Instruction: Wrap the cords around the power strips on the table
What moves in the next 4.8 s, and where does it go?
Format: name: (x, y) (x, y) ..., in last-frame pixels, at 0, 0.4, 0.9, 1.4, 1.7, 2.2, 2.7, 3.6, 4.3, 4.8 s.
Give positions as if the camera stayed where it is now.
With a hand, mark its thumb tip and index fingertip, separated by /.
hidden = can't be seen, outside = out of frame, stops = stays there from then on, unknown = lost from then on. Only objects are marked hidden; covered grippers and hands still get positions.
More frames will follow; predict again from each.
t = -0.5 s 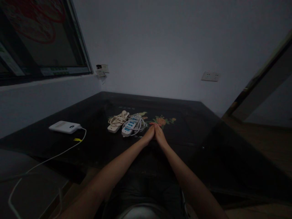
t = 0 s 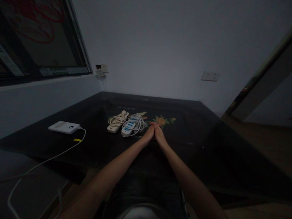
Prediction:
white power strip with blue sockets and cord: (130, 125) (130, 125) (130, 125) (130, 125) (130, 125) (130, 125) (131, 125) (153, 136) stops
left hand: (155, 125)/(161, 126) (155, 125)/(161, 126) (155, 125)/(161, 125) (155, 126)/(161, 126) (156, 125)/(161, 125) (131, 112)/(132, 111) (133, 120)/(134, 116) (150, 131)/(151, 127) (147, 129)/(149, 128) (146, 126)/(149, 126)
right hand: (155, 124)/(149, 124) (154, 124)/(149, 124) (154, 124)/(149, 124) (154, 124)/(149, 124) (155, 123)/(149, 123) (148, 128)/(150, 124) (137, 127)/(140, 124) (162, 138)/(162, 135) (166, 134)/(165, 134) (171, 131)/(171, 130)

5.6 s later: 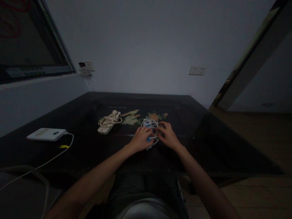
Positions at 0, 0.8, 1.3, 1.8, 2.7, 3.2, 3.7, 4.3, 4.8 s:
left hand: (154, 140)/(154, 138) (158, 134)/(156, 134) (157, 127)/(157, 129) (148, 117)/(150, 119) (144, 117)/(143, 112) (142, 115)/(142, 113) (155, 109)/(155, 106) (159, 114)/(159, 113) (157, 114)/(157, 113)
right hand: (159, 134)/(155, 130) (159, 134)/(159, 130) (160, 136)/(159, 132) (159, 134)/(158, 129) (161, 128)/(161, 129) stops

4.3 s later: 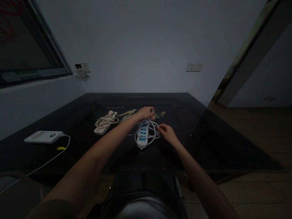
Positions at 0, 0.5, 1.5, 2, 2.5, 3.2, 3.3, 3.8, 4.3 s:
left hand: (154, 113)/(155, 112) (153, 113)/(153, 112) (154, 114)/(151, 118) (155, 125)/(153, 125) unknown
right hand: (157, 128)/(157, 130) (158, 128)/(157, 129) (158, 128)/(157, 128) (158, 129)/(156, 128) (164, 127)/(162, 126) (154, 145)/(153, 144) (153, 145)/(153, 143) (152, 144)/(150, 141) (149, 148)/(151, 146)

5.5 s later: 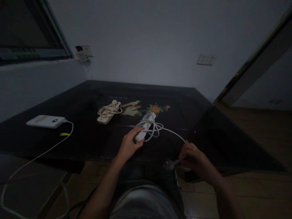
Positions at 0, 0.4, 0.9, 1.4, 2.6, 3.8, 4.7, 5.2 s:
white power strip with blue sockets and cord: (145, 127) (147, 131) (146, 132) (146, 133) (142, 132) (143, 132) (142, 132) (141, 130)
left hand: (143, 139)/(144, 128) (143, 145)/(148, 136) (140, 147)/(145, 138) (145, 132)/(149, 129) (137, 124)/(137, 128) (145, 131)/(146, 127) (138, 121)/(137, 123) (122, 119)/(122, 118)
right hand: (179, 159)/(179, 160) (189, 151)/(182, 149) (201, 139)/(193, 137) (197, 135)/(193, 135) (180, 128)/(181, 126) (184, 141)/(184, 132) (150, 132)/(153, 132) (154, 134)/(154, 137)

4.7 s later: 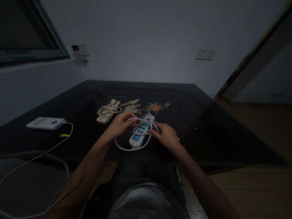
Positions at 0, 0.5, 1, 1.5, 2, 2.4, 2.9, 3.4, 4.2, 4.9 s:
left hand: (137, 119)/(136, 121) (121, 118)/(121, 117) (152, 136)/(154, 139) (148, 129)/(148, 129) (115, 111)/(116, 109) (109, 115)/(111, 110) (114, 117)/(115, 116) (111, 116)/(111, 116) (101, 118)/(97, 117) (87, 121)/(85, 120)
right hand: (150, 130)/(153, 130) (154, 132)/(154, 135) (154, 132)/(153, 135) (157, 131)/(155, 132) (160, 131)/(158, 128) (164, 147)/(163, 149) (170, 133)/(168, 135) (184, 108)/(180, 110) (186, 115)/(185, 114) (189, 115)/(187, 109)

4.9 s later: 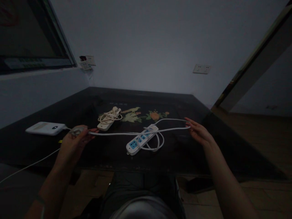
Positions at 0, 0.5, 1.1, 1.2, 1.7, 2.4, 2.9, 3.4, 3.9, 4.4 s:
white power strip with blue sockets and cord: (142, 139) (142, 139) (142, 138) (142, 139) (142, 140) (144, 138) (145, 137) (143, 125) (130, 108) (139, 132)
left hand: (90, 128)/(88, 127) (98, 141)/(97, 139) (158, 171)/(155, 167) (168, 166)/(167, 163) (174, 161)/(175, 160) (142, 145)/(142, 130) (146, 147)/(146, 127) (142, 135)/(141, 116) (133, 118)/(125, 98) (136, 141)/(134, 120)
right hand: (188, 125)/(187, 119) (186, 125)/(186, 121) (181, 122)/(181, 120) (184, 122)/(184, 120) (185, 148)/(184, 143) (170, 133)/(166, 131) (161, 126)/(154, 121) unknown

